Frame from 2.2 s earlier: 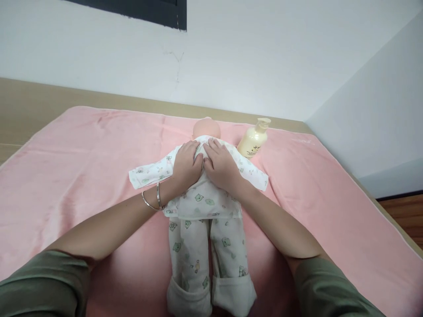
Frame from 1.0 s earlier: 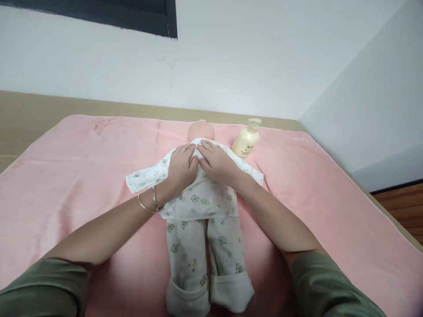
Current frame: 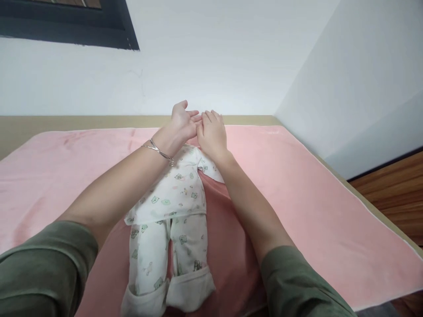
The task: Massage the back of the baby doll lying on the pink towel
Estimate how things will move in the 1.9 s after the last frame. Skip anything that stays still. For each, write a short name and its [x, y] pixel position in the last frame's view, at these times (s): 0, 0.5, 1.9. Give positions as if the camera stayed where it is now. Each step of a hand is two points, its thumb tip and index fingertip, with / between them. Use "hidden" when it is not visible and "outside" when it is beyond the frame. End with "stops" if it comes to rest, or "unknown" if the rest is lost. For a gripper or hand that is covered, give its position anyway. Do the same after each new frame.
left hand: [191, 97]/[204, 106] [173, 112]/[189, 115] unknown
right hand: [199, 123]/[200, 112] [199, 123]/[198, 117] outside

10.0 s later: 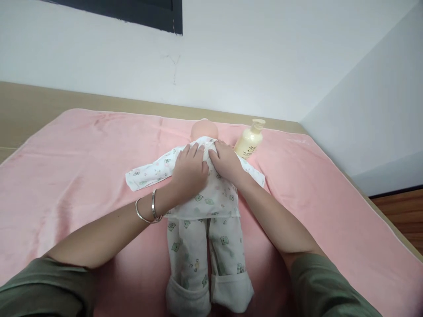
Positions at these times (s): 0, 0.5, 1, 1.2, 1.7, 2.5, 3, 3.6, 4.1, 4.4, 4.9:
left hand: [202, 160]/[203, 148] [203, 162]/[204, 153] [194, 150]/[200, 149] [203, 161]/[205, 151] [198, 156]/[200, 153] [195, 152]/[199, 144] [195, 152]/[198, 144] [198, 154]/[203, 150] [202, 163]/[200, 160] [195, 153]/[195, 157] [202, 160]/[202, 165]
right hand: [211, 148]/[210, 145] [208, 155]/[205, 148] [202, 165]/[200, 150] [210, 151]/[209, 146] [205, 161]/[201, 149] [208, 149]/[212, 143] [208, 149]/[212, 143] [206, 162]/[207, 150] [209, 148]/[208, 147] [203, 167]/[203, 154] [209, 155]/[210, 153]

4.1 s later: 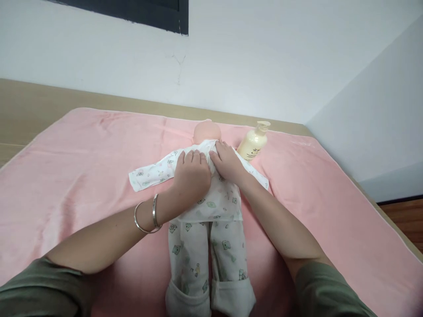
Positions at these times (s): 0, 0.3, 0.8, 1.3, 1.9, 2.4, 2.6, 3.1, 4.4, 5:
left hand: [205, 164]/[204, 161] [199, 154]/[198, 158] [205, 162]/[205, 166] [208, 164]/[209, 160] [208, 164]/[208, 153] [201, 153]/[201, 158] [203, 154]/[203, 151] [203, 154]/[203, 148] [201, 161]/[206, 149] [200, 162]/[206, 149]
right hand: [212, 149]/[212, 148] [206, 169]/[206, 155] [212, 156]/[213, 154] [214, 148]/[216, 151] [215, 150]/[214, 150] [209, 164]/[208, 151] [212, 153]/[212, 147] [211, 151]/[213, 145] [214, 151]/[207, 141] [212, 154]/[205, 143]

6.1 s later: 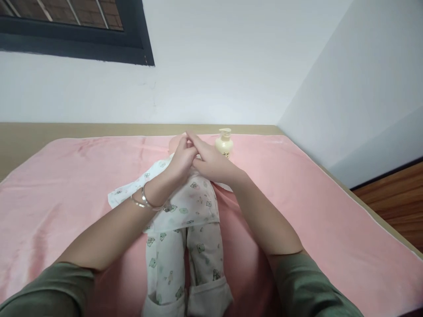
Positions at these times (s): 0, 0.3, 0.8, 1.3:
right hand: [198, 158]/[181, 133] [216, 137]/[210, 109] [213, 129]/[215, 128] [208, 131]/[217, 130]

